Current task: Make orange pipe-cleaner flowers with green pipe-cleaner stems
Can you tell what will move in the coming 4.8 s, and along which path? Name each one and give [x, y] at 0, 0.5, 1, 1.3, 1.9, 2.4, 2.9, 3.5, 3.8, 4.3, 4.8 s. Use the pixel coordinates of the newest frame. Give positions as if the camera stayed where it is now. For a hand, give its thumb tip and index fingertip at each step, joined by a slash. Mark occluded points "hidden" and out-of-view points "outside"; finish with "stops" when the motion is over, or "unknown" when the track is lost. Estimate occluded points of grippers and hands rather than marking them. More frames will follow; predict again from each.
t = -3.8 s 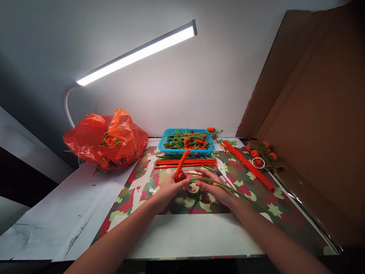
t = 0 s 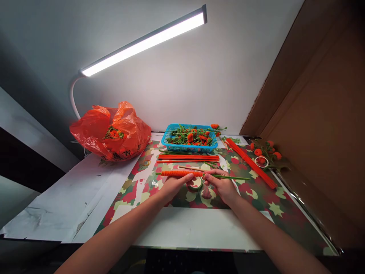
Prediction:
coiled orange pipe cleaner: hidden [180, 170] [192, 194] [192, 196] [200, 191] [194, 187] [192, 185] [191, 184] [190, 184] [194, 172] [196, 177]
green pipe-cleaner stem: [220, 177] [208, 169] [203, 179] [204, 178] [217, 173] [213, 176] [210, 179] [204, 174] [204, 175] [206, 183] [205, 186]
right hand: [205, 174]/[205, 175] [209, 170]/[205, 170] [200, 180]/[196, 181] [201, 177]/[199, 180] [217, 164]/[213, 159] [214, 171]/[208, 161] [212, 173]/[201, 168] [206, 176]/[200, 174] [207, 175]/[203, 177] [208, 173]/[207, 175] [207, 174]/[204, 177]

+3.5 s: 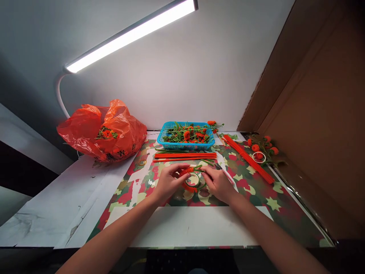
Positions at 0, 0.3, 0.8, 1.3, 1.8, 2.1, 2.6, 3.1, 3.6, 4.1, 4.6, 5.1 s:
coiled orange pipe cleaner: [188, 183] [187, 183] [190, 170] [193, 175] [192, 164] [193, 166] stops
green pipe-cleaner stem: [201, 172] [201, 173] [203, 181] [202, 184] [201, 176] [202, 175] [202, 175] [202, 178] stops
right hand: [204, 174]/[197, 172] [204, 173]/[200, 175] [205, 171]/[204, 173] [204, 172]/[201, 175] [203, 169]/[203, 167] [207, 168]/[203, 168] [209, 168]/[205, 169] [208, 169]/[203, 170] [201, 169]/[203, 168] [203, 169]/[202, 166] [206, 171]/[201, 168] [202, 170]/[201, 170]

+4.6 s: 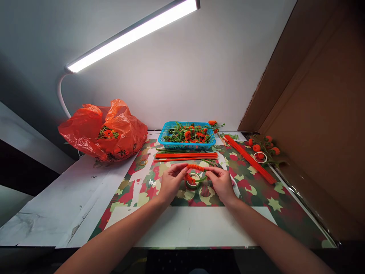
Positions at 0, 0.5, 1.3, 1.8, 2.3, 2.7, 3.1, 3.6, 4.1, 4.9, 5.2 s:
coiled orange pipe cleaner: [194, 167] [193, 167] [193, 167] [193, 169] [188, 168] [187, 169] [190, 166] [196, 161] [198, 172] [193, 193] [200, 190]
green pipe-cleaner stem: [202, 179] [202, 179] [203, 179] [202, 181] [204, 174] [201, 176] [181, 166] [180, 159] [187, 187] [172, 189] [174, 193]
left hand: [190, 168]/[188, 165] [190, 169]/[188, 168] [190, 169]/[189, 168] [191, 171]/[191, 168] [186, 165]/[187, 167] [185, 163]/[184, 167] [179, 159]/[178, 162] [172, 155]/[171, 157] [193, 176]/[188, 183] [191, 179]/[185, 189] [192, 179]/[187, 189]
right hand: [207, 171]/[202, 168] [203, 170]/[202, 170] [206, 169]/[204, 170] [204, 171]/[202, 172] [208, 165]/[205, 165] [206, 167]/[205, 172] [208, 165]/[208, 171] [209, 164]/[209, 170] [209, 165]/[210, 171] [207, 167]/[206, 172] [195, 179]/[193, 181]

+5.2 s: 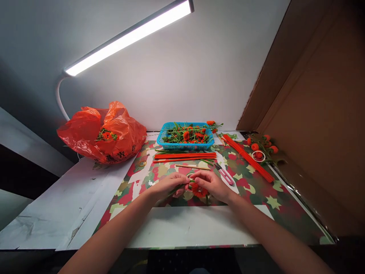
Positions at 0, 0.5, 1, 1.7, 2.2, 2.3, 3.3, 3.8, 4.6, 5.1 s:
coiled orange pipe cleaner: [199, 190] [199, 190] [186, 177] [195, 171] [194, 182] [195, 183] [200, 181] [197, 176] [195, 179] [197, 179]
green pipe-cleaner stem: [173, 193] [180, 171] [175, 164] [173, 167] [168, 194] [168, 195] [162, 202] [191, 221] [193, 221] [182, 199]
left hand: [191, 179]/[186, 190] [183, 170]/[176, 177] [175, 163]/[170, 170] [177, 165]/[174, 175] [189, 180]/[181, 191] [188, 182]/[179, 192] [182, 191]/[172, 200] [186, 186]/[186, 191] [195, 184]/[189, 187] [192, 181]/[190, 182]
right hand: [194, 179]/[191, 181] [190, 182]/[194, 189] [193, 184]/[191, 179] [199, 177]/[199, 180] [201, 180]/[209, 184] [203, 179]/[211, 184] [212, 174]/[221, 177] [208, 174]/[218, 180] [199, 173]/[197, 179] [203, 174]/[201, 179]

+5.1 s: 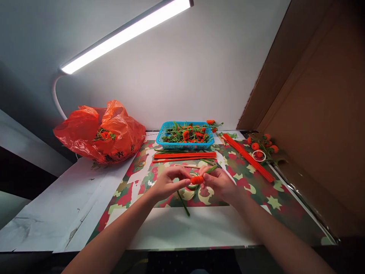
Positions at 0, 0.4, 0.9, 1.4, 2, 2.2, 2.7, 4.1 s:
coiled orange pipe cleaner: [197, 180] [196, 175] [194, 176] [194, 177] [196, 178] [196, 177] [196, 190] [187, 171]
green pipe-cleaner stem: [182, 200] [209, 173] [208, 173] [205, 169] [206, 169] [206, 170] [200, 177] [164, 169]
left hand: [192, 181]/[190, 182] [188, 176]/[189, 178] [195, 179]/[195, 179] [195, 179]/[196, 181] [193, 182]/[193, 183] [194, 182]/[193, 183] [193, 191]/[192, 195] [185, 164]/[189, 159]
right hand: [203, 175]/[201, 180] [205, 179]/[200, 177] [200, 176]/[198, 175] [200, 174]/[200, 172] [200, 174]/[199, 173] [201, 175]/[200, 174] [200, 189]/[198, 184] [196, 176]/[194, 176]

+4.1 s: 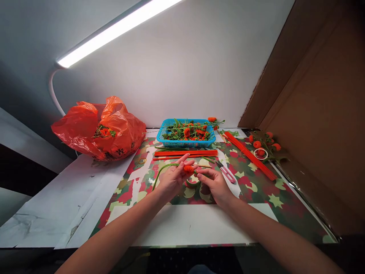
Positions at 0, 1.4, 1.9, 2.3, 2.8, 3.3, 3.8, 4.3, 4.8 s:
green pipe-cleaner stem: [165, 167] [167, 177] [163, 182] [163, 182] [168, 176] [164, 180] [164, 185] [161, 183] [162, 178]
left hand: [187, 161]/[191, 157] [191, 166]/[193, 166] [195, 170]/[195, 169] [194, 170]/[194, 170] [189, 163]/[187, 175] [189, 164]/[185, 177] [197, 176]/[196, 170] [197, 175]/[195, 174] [194, 173]/[195, 174]
right hand: [197, 173]/[196, 173] [198, 171]/[198, 170] [198, 174]/[196, 173] [199, 173]/[198, 173] [202, 170]/[200, 171] [197, 175]/[197, 181] [198, 175]/[204, 191] [197, 177]/[206, 190] [199, 175]/[208, 189]

